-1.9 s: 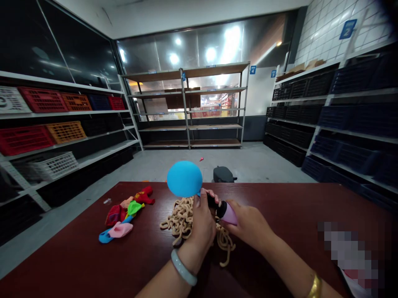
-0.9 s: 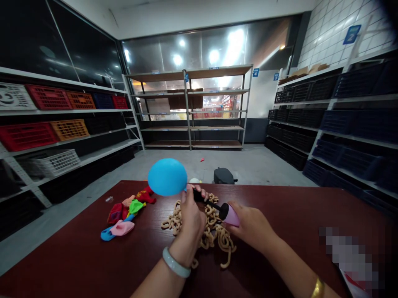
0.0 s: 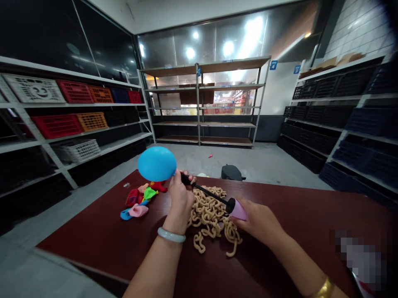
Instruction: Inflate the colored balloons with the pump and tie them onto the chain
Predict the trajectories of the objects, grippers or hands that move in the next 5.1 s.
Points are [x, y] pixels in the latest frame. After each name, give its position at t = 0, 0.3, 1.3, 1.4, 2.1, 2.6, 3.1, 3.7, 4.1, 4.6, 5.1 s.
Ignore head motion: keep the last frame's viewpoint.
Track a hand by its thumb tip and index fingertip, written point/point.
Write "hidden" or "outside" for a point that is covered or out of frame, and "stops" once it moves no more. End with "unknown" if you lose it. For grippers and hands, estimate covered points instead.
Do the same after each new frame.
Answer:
inflated blue balloon: [157, 164] [181, 167] [155, 167] [165, 167] [178, 164] [163, 165] [190, 169] [151, 161] [187, 165] [184, 151] [179, 162]
pink and black hand pump: [236, 209] [237, 209] [241, 207] [241, 208] [233, 207] [240, 209] [238, 209] [240, 206] [240, 200] [243, 188] [250, 189]
left hand: [180, 168]/[181, 174] [202, 176]/[204, 182] [184, 170]/[185, 175] [192, 173]/[192, 178] [203, 175]/[204, 181] [189, 171]/[191, 176] [216, 183]/[218, 189] [183, 168]/[185, 172] [214, 178]/[217, 183] [211, 161]/[211, 166] [195, 167]/[199, 169]
right hand: [235, 216]/[234, 200] [234, 217]/[235, 202] [236, 217]/[237, 200] [236, 217]/[237, 201] [230, 216]/[231, 200] [235, 216]/[237, 201] [234, 216]/[236, 201] [236, 214]/[238, 198] [233, 208]/[237, 194] [234, 193]/[237, 182] [243, 193]/[246, 183]

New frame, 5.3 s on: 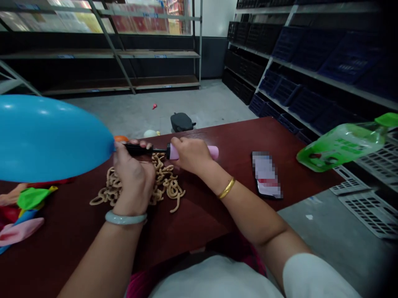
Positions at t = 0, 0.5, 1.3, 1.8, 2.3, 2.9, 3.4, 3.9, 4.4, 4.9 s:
inflated blue balloon: [50, 138] outside [35, 133] outside [17, 138] outside outside outside hidden outside
pink and black hand pump: [178, 151] [173, 153] [175, 154] [171, 154] [177, 153] [171, 155] [176, 154] [167, 157] [175, 154] [172, 156]
left hand: [115, 140]/[126, 144] [92, 137]/[102, 143] [128, 143]/[136, 147] [34, 143]/[55, 148] [117, 143]/[125, 147] [45, 137]/[63, 144] [97, 141]/[110, 146] [110, 141]/[123, 146] [23, 142]/[53, 149] [121, 143]/[133, 148]
right hand: [171, 157]/[175, 144] [167, 160]/[172, 148] [168, 161]/[173, 150] [167, 161]/[174, 151] [171, 159]/[176, 148] [163, 163]/[172, 151] [171, 161]/[177, 150] [161, 164]/[169, 155] [169, 160]/[176, 149] [161, 163]/[169, 150]

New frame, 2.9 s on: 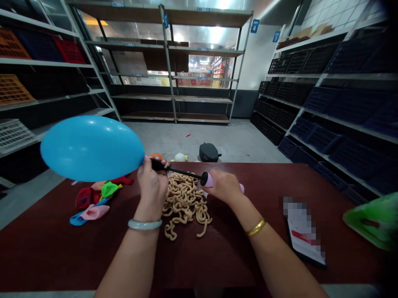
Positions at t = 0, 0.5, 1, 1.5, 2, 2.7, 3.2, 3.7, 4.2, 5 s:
inflated blue balloon: [93, 149] [126, 151] [136, 145] [74, 153] [139, 148] [95, 153] [108, 159] [136, 150] [109, 153] [112, 163]
left hand: [151, 154]/[154, 159] [171, 161]/[174, 165] [180, 162]/[184, 166] [146, 156]/[152, 161] [186, 165]/[190, 170] [147, 156]/[152, 160] [158, 158]/[163, 163] [184, 165]/[188, 168] [145, 156]/[152, 160] [186, 167]/[189, 170]

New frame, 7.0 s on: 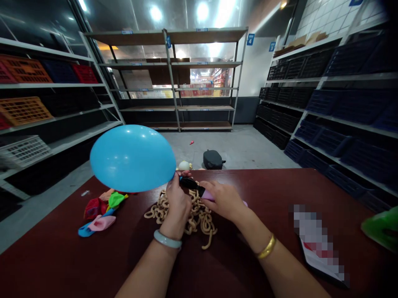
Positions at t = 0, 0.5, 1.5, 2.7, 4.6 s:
inflated blue balloon: [133, 158] [141, 158] [174, 141] [168, 144] [191, 148]
pink and black hand pump: [209, 195] [214, 194] [250, 195] stops
left hand: [178, 172]/[182, 173] [190, 173]/[195, 175] [197, 175]/[198, 182] [168, 167]/[169, 171] [191, 174]/[189, 177]
right hand: [203, 200]/[200, 183] [208, 199]/[204, 185] [217, 185]/[217, 183] [193, 197]/[196, 194] [183, 175]/[182, 177]

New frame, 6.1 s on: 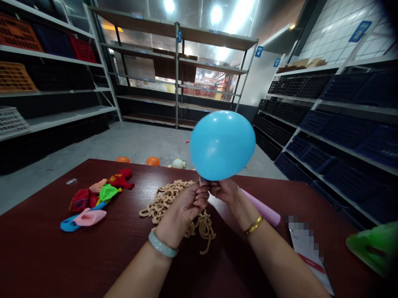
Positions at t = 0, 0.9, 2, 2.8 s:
inflated blue balloon: [223, 146] [213, 152] [208, 150] [216, 149]
short tan cord piece: [203, 183] [198, 197] [211, 189] [209, 189]
left hand: [207, 186]/[203, 185] [206, 180]/[206, 183] [209, 184]/[213, 185] [211, 185]/[213, 187]

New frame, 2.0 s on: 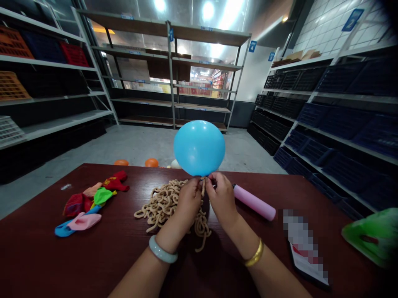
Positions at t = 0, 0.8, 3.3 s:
inflated blue balloon: [199, 148] [206, 147] [193, 156]
short tan cord piece: [203, 187] [201, 187] [217, 182]
left hand: [201, 182]/[206, 183] [203, 183]/[205, 185] [214, 188]/[216, 193]
right hand: [208, 179]/[207, 180] [207, 184]/[204, 186] [219, 171]/[218, 175]

